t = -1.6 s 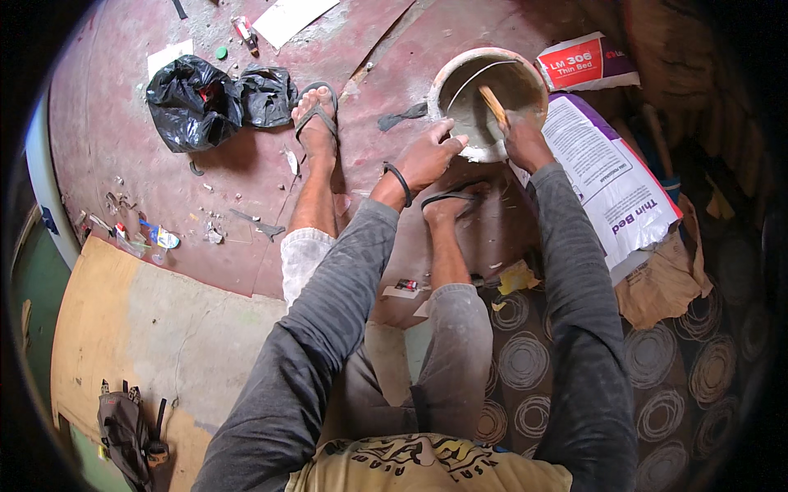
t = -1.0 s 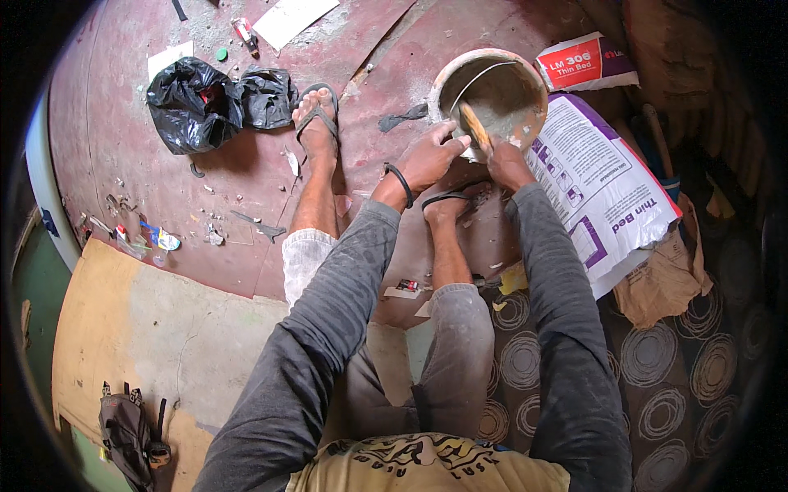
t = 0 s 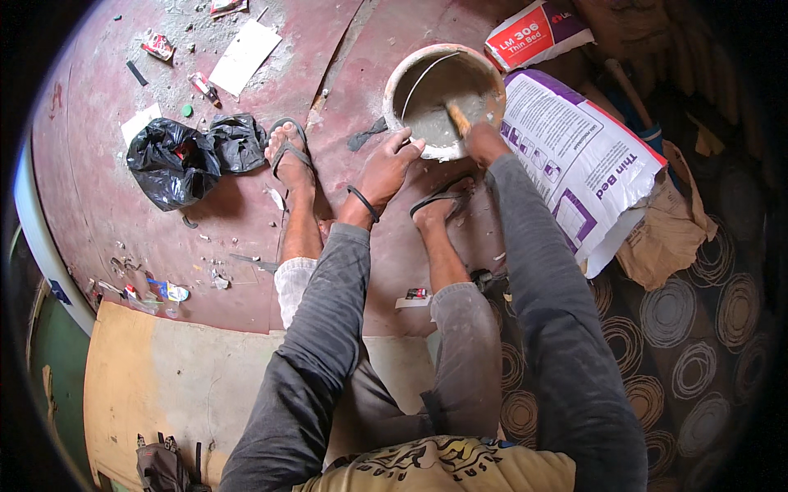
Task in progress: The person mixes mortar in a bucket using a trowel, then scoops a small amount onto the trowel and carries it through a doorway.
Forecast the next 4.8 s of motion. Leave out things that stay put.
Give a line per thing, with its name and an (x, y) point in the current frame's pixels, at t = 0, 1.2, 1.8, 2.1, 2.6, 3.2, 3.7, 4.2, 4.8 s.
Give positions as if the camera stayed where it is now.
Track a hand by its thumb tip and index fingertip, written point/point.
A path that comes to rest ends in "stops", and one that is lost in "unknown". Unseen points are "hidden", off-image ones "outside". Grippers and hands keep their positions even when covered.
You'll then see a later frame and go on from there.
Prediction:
wooden stirring stick: (461, 121) (439, 130) (448, 125) (453, 121) (443, 124) (442, 124) (439, 112) (458, 111) (467, 90)
left hand: (418, 144)/(408, 131) (406, 141)/(401, 132) (407, 137)/(405, 130) (404, 139)/(402, 129) (403, 140)/(399, 131) (406, 139)/(402, 130) (403, 141)/(399, 131) (406, 138)/(401, 128) (410, 134)/(409, 129)
right hand: (461, 133)/(469, 136) (442, 139)/(451, 142) (453, 129)/(461, 132) (457, 130)/(463, 133) (448, 127)/(459, 130) (450, 133)/(456, 131) (444, 129)/(454, 127) (464, 127)/(469, 124) (488, 103)/(491, 97)

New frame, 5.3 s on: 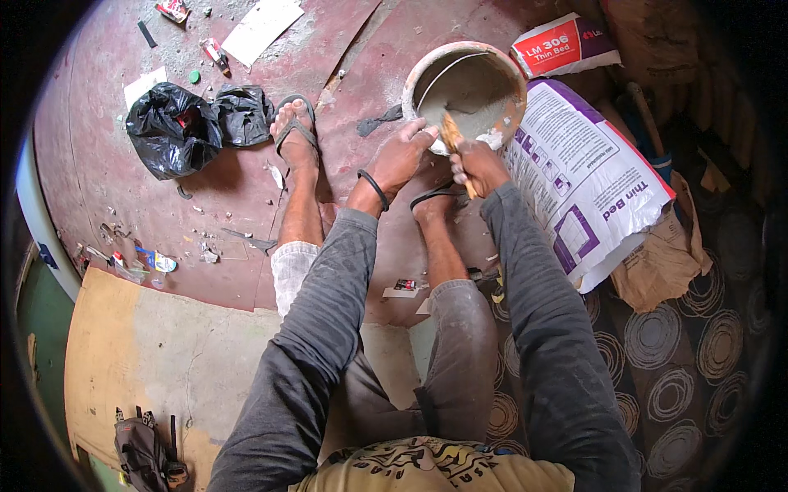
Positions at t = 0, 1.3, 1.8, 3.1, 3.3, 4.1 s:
wooden stirring stick: (453, 138) (464, 109) (452, 117) (468, 100) (460, 115) (458, 123)
right hand: (455, 141)/(452, 150) (464, 124)/(470, 131) (461, 127)/(460, 128) (474, 118)/(478, 118) (466, 125)/(471, 126) (463, 129)/(464, 129)

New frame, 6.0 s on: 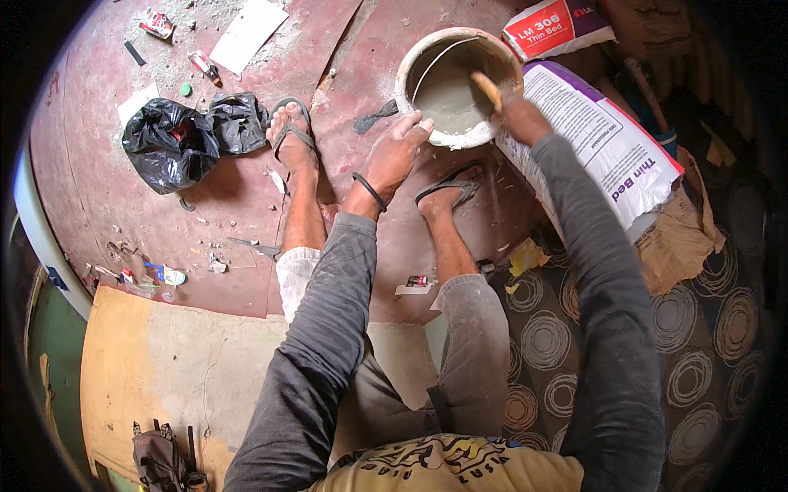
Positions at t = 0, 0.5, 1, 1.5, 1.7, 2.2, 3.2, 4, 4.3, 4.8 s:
wooden stirring stick: (491, 93) (475, 97) (468, 117) (451, 126) (468, 96) (453, 122) (476, 91) (468, 92) (458, 95) (487, 93)
right hand: (496, 109)/(497, 101) (481, 116)/(482, 113) (465, 138)/(466, 136) (458, 141)/(460, 139) (468, 116)/(472, 118) (459, 131)/(462, 134) (480, 108)/(486, 108) (477, 113)/(478, 112) (469, 107)/(467, 106) (496, 108)/(500, 105)

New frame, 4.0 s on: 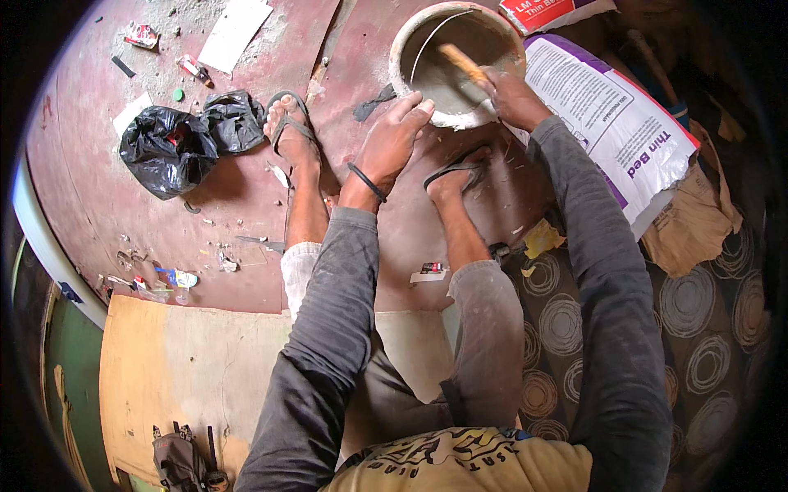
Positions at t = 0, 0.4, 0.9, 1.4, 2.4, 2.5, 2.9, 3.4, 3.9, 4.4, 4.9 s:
wooden stirring stick: (470, 70) (460, 74) (491, 70) (487, 148) (476, 195) (475, 188) (457, 178) (465, 187) (466, 182) (462, 170) (432, 172)
metal trowel with wooden handle: hidden hidden hidden hidden hidden (610, 209) (636, 197) (624, 183) (606, 180) (650, 214) (603, 202)
left hand: (428, 109)/(426, 98) (433, 111)/(431, 97) (439, 100)/(440, 97) (461, 143)/(448, 163) (478, 182)/(477, 192) (475, 181)/(473, 193) (460, 168)/(457, 177) (466, 180)/(465, 188) (463, 180)/(462, 186) (465, 167)/(459, 171) (436, 167)/(431, 177)
right hand: (482, 92)/(483, 91) (473, 85)/(472, 85) (502, 85)/(506, 82) (501, 172)/(488, 166) (605, 211)/(608, 208) (598, 214)/(605, 208) (606, 229)/(620, 217) (598, 193)/(600, 192) (585, 185)/(587, 183) (621, 262)/(617, 250) (572, 276)/(561, 255)

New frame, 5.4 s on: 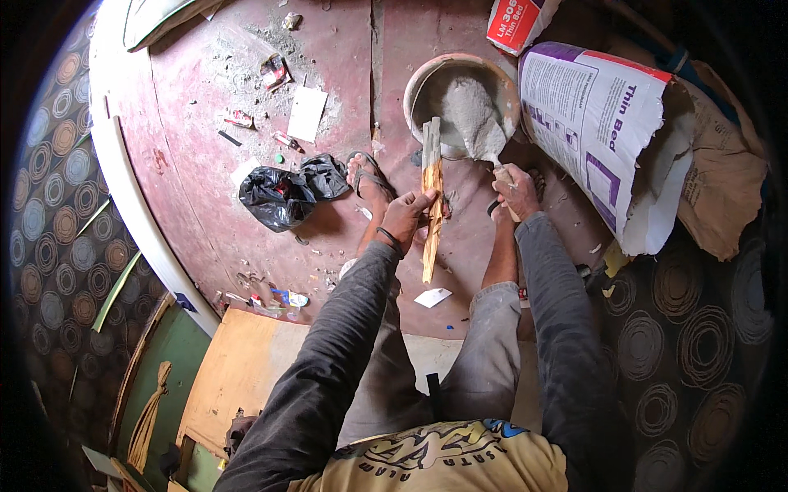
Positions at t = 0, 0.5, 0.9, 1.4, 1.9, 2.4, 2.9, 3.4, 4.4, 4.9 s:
wooden stirring stick: (432, 194) (434, 191) (449, 189) (460, 197) (496, 196) (482, 100) (469, 112) (481, 107) (485, 116) (485, 108)
metal trowel with wooden handle: (480, 129) (492, 129) (505, 117) (658, 190) (648, 225) hidden hidden hidden hidden hidden
left hand: (432, 190)/(438, 198) (431, 189)/(437, 198) (448, 182)/(455, 193) (458, 193)/(465, 198) (486, 180)/(497, 185) (432, 153)/(406, 150) (433, 136)/(431, 139) stops
right hand: (498, 182)/(499, 174) (499, 165)/(505, 158) (511, 161)/(520, 152) (630, 238)/(641, 232) (577, 214)/(578, 206) (499, 122)/(505, 104) (483, 126)/(488, 122) (483, 129)/(493, 128) (483, 132)/(492, 139) (482, 130)/(491, 127)

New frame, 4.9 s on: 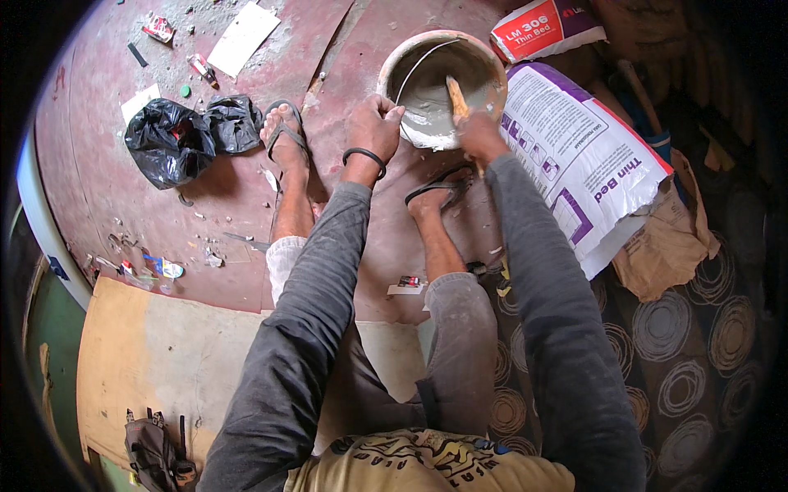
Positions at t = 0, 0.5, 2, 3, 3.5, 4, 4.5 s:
wooden stirring stick: (458, 101) (454, 99) (423, 155) (429, 115) (434, 120) (453, 101) (432, 105)
left hand: (401, 108)/(391, 115) (399, 110)/(391, 114) (386, 114)/(378, 119) (390, 113)/(382, 116) (391, 111)/(381, 117) (396, 109)/(387, 114) (389, 112)/(381, 115)
right hand: (448, 122)/(455, 121) (447, 115)/(454, 119) (434, 178)/(443, 173) (437, 129)/(446, 128) (433, 138)/(442, 135) (448, 114)/(460, 120) (438, 117)/(448, 122)

